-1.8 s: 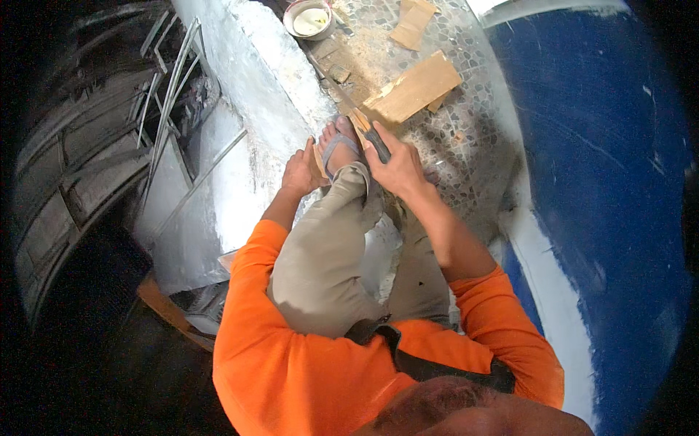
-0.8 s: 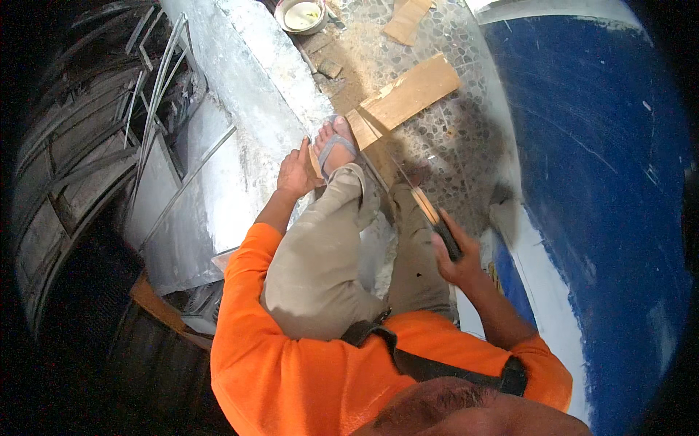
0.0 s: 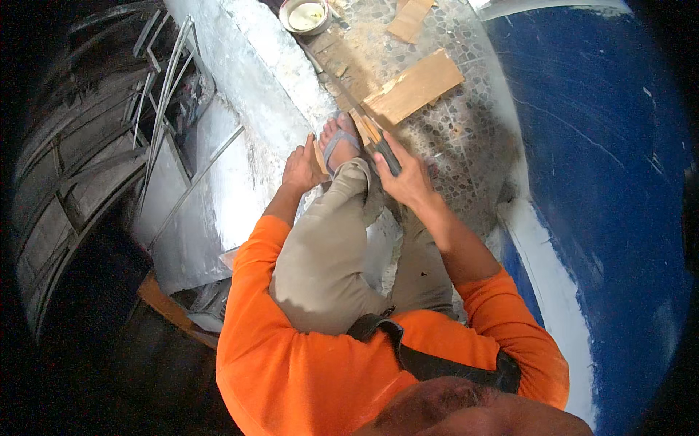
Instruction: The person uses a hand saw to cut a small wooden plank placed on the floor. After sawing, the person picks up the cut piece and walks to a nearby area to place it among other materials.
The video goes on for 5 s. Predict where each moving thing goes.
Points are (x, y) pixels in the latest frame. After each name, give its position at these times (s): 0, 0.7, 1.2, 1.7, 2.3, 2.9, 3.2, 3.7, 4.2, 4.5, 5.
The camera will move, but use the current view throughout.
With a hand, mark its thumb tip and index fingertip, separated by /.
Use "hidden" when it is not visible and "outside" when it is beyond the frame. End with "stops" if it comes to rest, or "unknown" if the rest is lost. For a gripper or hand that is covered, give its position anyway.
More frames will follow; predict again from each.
hand saw with black and orange handle: (365, 123) (403, 175) (381, 142) (370, 130) (364, 114) (372, 123) (434, 208) (434, 210) (403, 166) (399, 158) (439, 208)
right hand: (384, 161)/(393, 138) (418, 214)/(426, 185) (398, 182)/(405, 156) (392, 178)/(398, 151) (386, 158)/(391, 137) (390, 162)/(398, 138) (445, 247)/(453, 217) (443, 244)/(451, 212) (420, 205)/(427, 179) (416, 193)/(422, 168) (448, 243)/(455, 213)

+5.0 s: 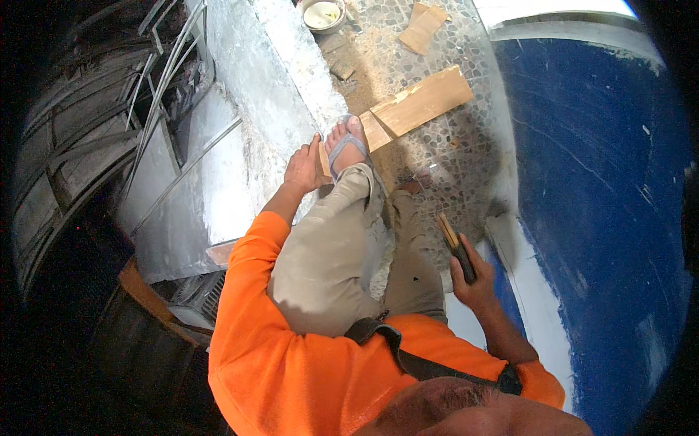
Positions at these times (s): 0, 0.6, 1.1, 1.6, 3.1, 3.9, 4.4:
hand saw with black and orange handle: (442, 220) (435, 212) (444, 228) (416, 181) (422, 187) (394, 120) (455, 189)
right hand: (448, 255)/(457, 227) (443, 247)/(451, 219) (450, 264)/(460, 237) (429, 220)/(437, 195) (432, 224)/(441, 197) (405, 154)/(413, 138) (459, 214)/(467, 202)

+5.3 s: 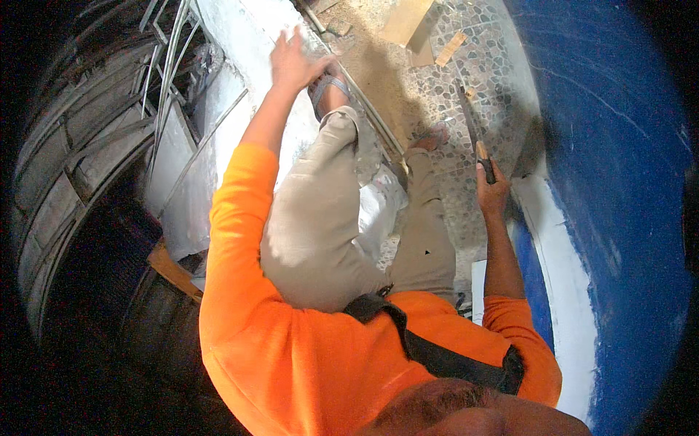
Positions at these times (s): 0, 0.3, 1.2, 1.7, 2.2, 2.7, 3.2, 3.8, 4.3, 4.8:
hand saw with black and orange handle: (474, 131) (458, 125) (454, 124) (469, 121) (476, 90) (455, 89) (415, 110) (417, 115) (418, 126) (427, 131)
long pinkish wooden plank: (243, 213) (249, 212) (247, 138) (292, 68) (319, 92) (328, 96) (338, 95) (343, 94) (352, 87) (353, 86)
left hand: (333, 61)/(294, 28) (315, 181)/(295, 150) (274, 122)/(228, 102) (367, 36)/outside (397, 72)/(366, 21) (300, 96)/(273, 85) (309, 103)/(299, 92) (321, 100)/(312, 90) (324, 105)/(313, 105) (319, 117)/(305, 112)
right hand: (479, 165)/(488, 156) (467, 154)/(476, 146) (468, 147)/(479, 136) (481, 150)/(490, 140) (493, 163)/(506, 141) (478, 151)/(488, 129) (445, 168)/(455, 139) (448, 176)/(458, 149) (449, 191)/(460, 162) (460, 199)/(469, 165)

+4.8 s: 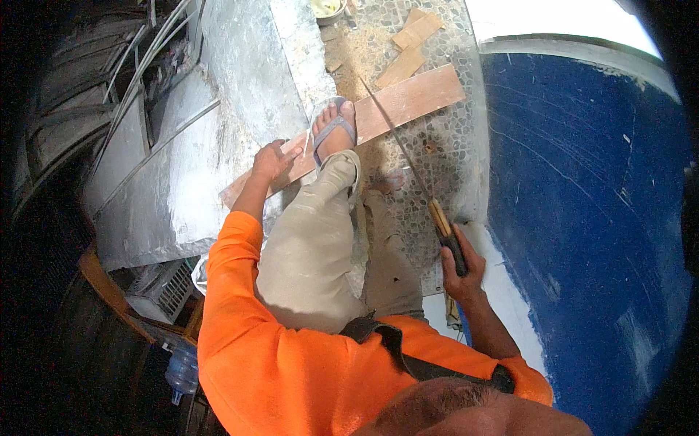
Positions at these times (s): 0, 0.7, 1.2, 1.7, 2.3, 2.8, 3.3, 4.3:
hand saw with black and orange handle: (423, 185) (424, 190) (414, 175) (380, 104) (384, 113) (375, 92) (390, 116) (432, 201)
left hand: (302, 149)/(285, 140) (301, 159)/(282, 150) (300, 159)/(280, 151) (299, 156)/(278, 153) stops
right hand: (443, 244)/(454, 217) (440, 248)/(451, 220) (433, 235)/(443, 209) (403, 162)/(414, 139) (409, 170)/(419, 148) (398, 143)/(406, 123) (413, 169)/(420, 147) (449, 250)/(458, 224)

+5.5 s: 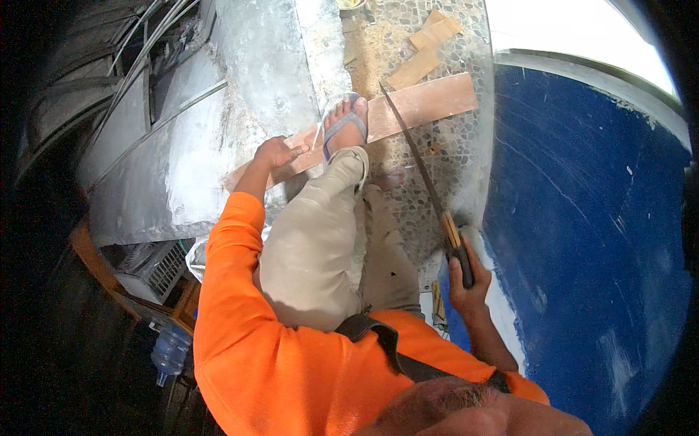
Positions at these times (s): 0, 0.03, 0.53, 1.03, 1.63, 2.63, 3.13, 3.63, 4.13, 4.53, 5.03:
hand saw with black and orange handle: (435, 198) (431, 189) (432, 195) (411, 146) (414, 145) (399, 100) (412, 150) (441, 206) (433, 194) (395, 94) (400, 110)
right hand: (449, 256)/(461, 231) (444, 236)/(453, 212) (446, 245)/(458, 220) (429, 201)/(439, 178) (431, 198)/(439, 178) (418, 150)/(425, 134) (436, 203)/(444, 181) (454, 254)/(463, 230) (449, 246)/(458, 222) (411, 144)/(417, 126) (419, 158)/(427, 139)

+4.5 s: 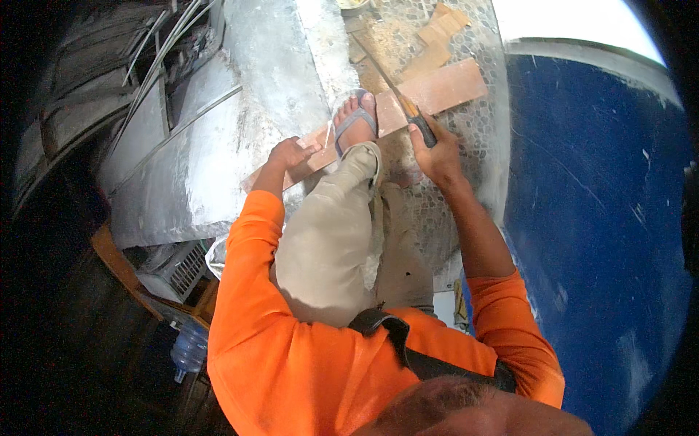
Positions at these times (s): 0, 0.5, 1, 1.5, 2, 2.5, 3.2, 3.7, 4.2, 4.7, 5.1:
hand saw with black and orange handle: (398, 94) (404, 109) (440, 184) (452, 200) (429, 163) (400, 100) (420, 148) (402, 104) (418, 138) (451, 205) (420, 155)
right hand: (417, 143)/(423, 125) (426, 156)/(434, 137) (460, 236)/(468, 210) (468, 247)/(476, 222) (446, 213)/(455, 190) (420, 149)/(427, 132) (437, 190)/(445, 168) (419, 156)/(428, 137) (429, 177)/(437, 154) (459, 244)/(468, 218) (433, 193)/(442, 171)

